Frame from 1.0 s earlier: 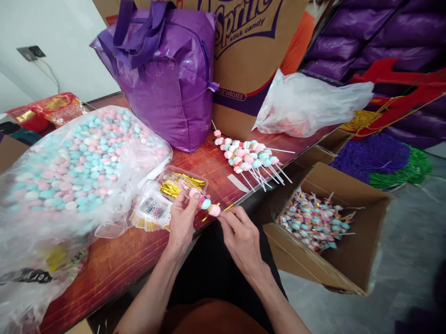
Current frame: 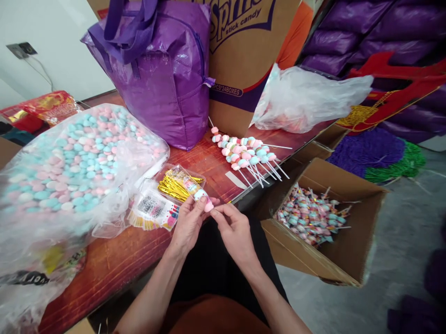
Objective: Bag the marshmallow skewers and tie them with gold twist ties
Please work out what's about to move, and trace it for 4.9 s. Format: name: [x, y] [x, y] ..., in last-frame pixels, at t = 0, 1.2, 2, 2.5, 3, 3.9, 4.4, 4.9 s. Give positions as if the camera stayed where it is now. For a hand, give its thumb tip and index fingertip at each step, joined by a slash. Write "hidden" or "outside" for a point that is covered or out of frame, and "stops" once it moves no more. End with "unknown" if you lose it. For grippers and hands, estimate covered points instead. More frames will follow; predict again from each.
marshmallow skewer: [201, 196] [192, 196] [193, 192] [186, 189] [189, 192] [148, 192] [151, 185] [183, 184]
clear printed candy bag: [191, 186] [186, 189] [191, 188] [184, 187] [188, 190] [148, 190] [150, 184] [183, 182]
left hand: [207, 196]/[208, 196] [191, 188]/[195, 192] [210, 207]/[214, 224] [200, 198]/[200, 197] [201, 206]/[206, 205] [154, 205]/[155, 210] [155, 199]/[157, 200] [180, 200]/[178, 200]
right hand: [212, 208]/[208, 215] [212, 226]/[210, 237] [211, 215]/[208, 225] [205, 224]/[200, 232] [200, 215]/[198, 225] [191, 177]/[189, 179] [191, 174]/[188, 177] [180, 205]/[185, 207]

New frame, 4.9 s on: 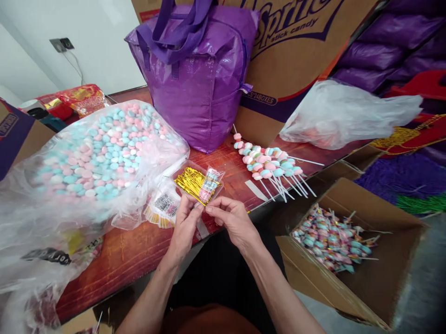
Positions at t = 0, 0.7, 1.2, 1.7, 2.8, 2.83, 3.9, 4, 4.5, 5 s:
marshmallow skewer: [208, 187] [231, 198] [222, 192] [239, 195] hidden hidden hidden hidden hidden hidden
clear printed candy bag: [209, 186] [231, 197] [222, 191] [239, 193] hidden hidden hidden hidden hidden hidden
gold twist tie: [208, 203] [225, 217] [225, 215] [236, 213] hidden hidden hidden hidden hidden hidden
clear printed candy bag: hidden hidden hidden [185, 211] [179, 208] [180, 211] [230, 211] [228, 211] [221, 197] [202, 185]
left hand: [205, 204]/[202, 203] [228, 213]/[223, 218] [225, 213]/[219, 212] [239, 214]/[234, 211] [183, 216]/[182, 213] [181, 215]/[180, 214] [222, 206]/[216, 206] [218, 205]/[215, 213] [207, 193]/[201, 196] [194, 184]/[190, 188]
right hand: [205, 208]/[208, 211] [226, 215]/[224, 217] [235, 218]/[223, 215] [243, 220]/[233, 221] [316, 239]/[306, 237] [309, 238]/[301, 235] [240, 210]/[234, 228] [239, 209]/[230, 225] [245, 185]/[240, 195] [279, 170]/[272, 171]

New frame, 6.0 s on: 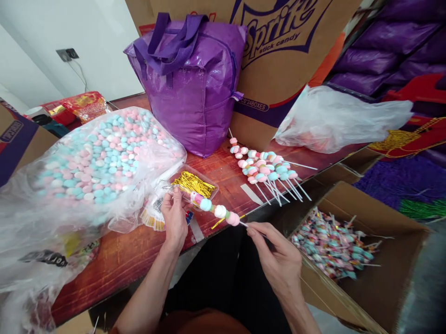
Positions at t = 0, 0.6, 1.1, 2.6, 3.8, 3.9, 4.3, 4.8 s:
clear printed candy bag: [187, 196] [186, 195] [189, 197] [192, 195] [198, 199] [201, 201] [196, 200] [176, 206]
marshmallow skewer: [220, 212] [226, 208] [219, 213] [200, 209] [201, 202] [202, 202] [197, 201] [176, 208]
left hand: [179, 187]/[181, 194] [180, 186]/[179, 192] [181, 187]/[181, 196] [195, 194]/[201, 200] [204, 200]/[206, 203] [206, 202]/[210, 205] [205, 206]/[209, 206] [186, 224]/[192, 217]
right hand: [250, 230]/[246, 229] [253, 229]/[249, 226] [244, 234]/[241, 231] [218, 230]/[213, 238] [214, 222]/[211, 231] [213, 218]/[212, 231] [212, 233]/[208, 244] [191, 225]/[192, 244]

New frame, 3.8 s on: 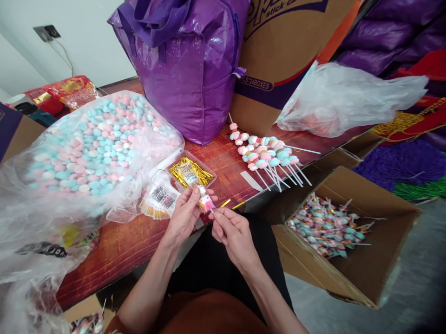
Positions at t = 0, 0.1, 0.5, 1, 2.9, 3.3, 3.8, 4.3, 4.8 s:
clear printed candy bag: [197, 186] [199, 188] [195, 188] [174, 195] [195, 177] [199, 182] [202, 190] [198, 186] [205, 187]
marshmallow skewer: [199, 190] [201, 189] [196, 189] [174, 197] [194, 179] [198, 184] [201, 192] [198, 187] [205, 188]
gold twist tie: hidden hidden hidden hidden [191, 197] [191, 201] [194, 210] [199, 210] [203, 206]
left hand: [203, 188]/[205, 190] [205, 190]/[209, 192] [204, 193]/[208, 193] [185, 213]/[191, 205] unknown
right hand: [213, 209]/[210, 218] [212, 205]/[212, 218] [211, 220]/[208, 230] [190, 212]/[192, 231] [193, 196]/[196, 203] [196, 200]/[195, 206] [200, 210]/[199, 215] [207, 213]/[198, 210] [208, 213]/[201, 213]

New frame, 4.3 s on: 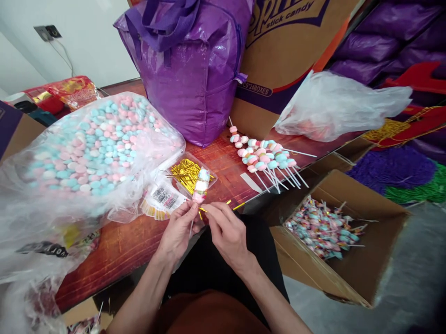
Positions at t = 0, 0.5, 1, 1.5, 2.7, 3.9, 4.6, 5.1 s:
clear printed candy bag: [201, 186] [208, 188] [217, 202] [223, 203] hidden hidden hidden hidden
marshmallow skewer: [201, 187] [208, 189] [217, 203] [224, 205] hidden hidden hidden hidden
gold twist tie: [201, 211] [205, 206] [219, 214] [235, 230] hidden hidden hidden hidden
clear printed candy bag: hidden hidden [170, 200] [170, 200] [210, 200] [198, 184] [199, 199] [185, 193]
marshmallow skewer: hidden hidden hidden hidden hidden [250, 168] [227, 175] [225, 185]
left hand: [202, 204]/[199, 207] [207, 206]/[207, 207] [206, 209]/[218, 227] [207, 215]/[205, 217] [213, 194]/[208, 195] [187, 180]/[186, 181] [188, 188]/[188, 189] [168, 180]/[172, 181]
right hand: [209, 213]/[200, 211] [210, 213]/[204, 214] [224, 215]/[220, 218] [239, 236]/[234, 235] [222, 198]/[224, 216] [262, 184]/[259, 188] [218, 195]/[219, 211] [234, 209]/[232, 216]

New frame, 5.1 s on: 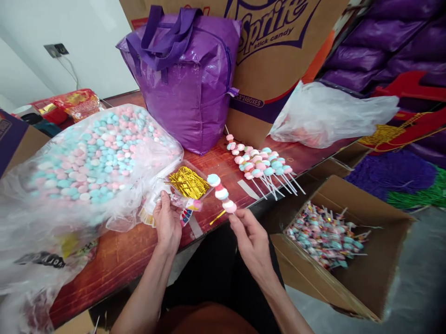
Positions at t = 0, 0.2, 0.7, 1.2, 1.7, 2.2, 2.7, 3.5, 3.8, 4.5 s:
clear printed candy bag: [183, 201] [177, 200] [180, 203] [184, 204] [194, 206] [187, 201] [178, 202] [163, 196] [150, 202] [173, 190]
marshmallow skewer: [222, 193] [219, 212] [215, 219] [214, 220] [205, 214] [189, 203] [178, 202] [163, 198] [150, 203] [171, 190]
left hand: [165, 188]/[170, 189] [162, 187]/[169, 188] [162, 189]/[168, 194] [162, 191]/[167, 204] [182, 193]/[185, 194] [191, 198]/[194, 200] [188, 205]/[193, 207] [175, 210]/[184, 207] [158, 212]/[164, 204] [175, 204]/[174, 206]
right hand: [230, 217]/[229, 224] [237, 232]/[231, 236] [238, 240]/[232, 237] [236, 239]/[230, 238] [227, 233]/[220, 232] [216, 232]/[212, 240] [198, 232]/[198, 245] [178, 221]/[178, 231] [175, 217]/[177, 232] [183, 197]/[187, 189]

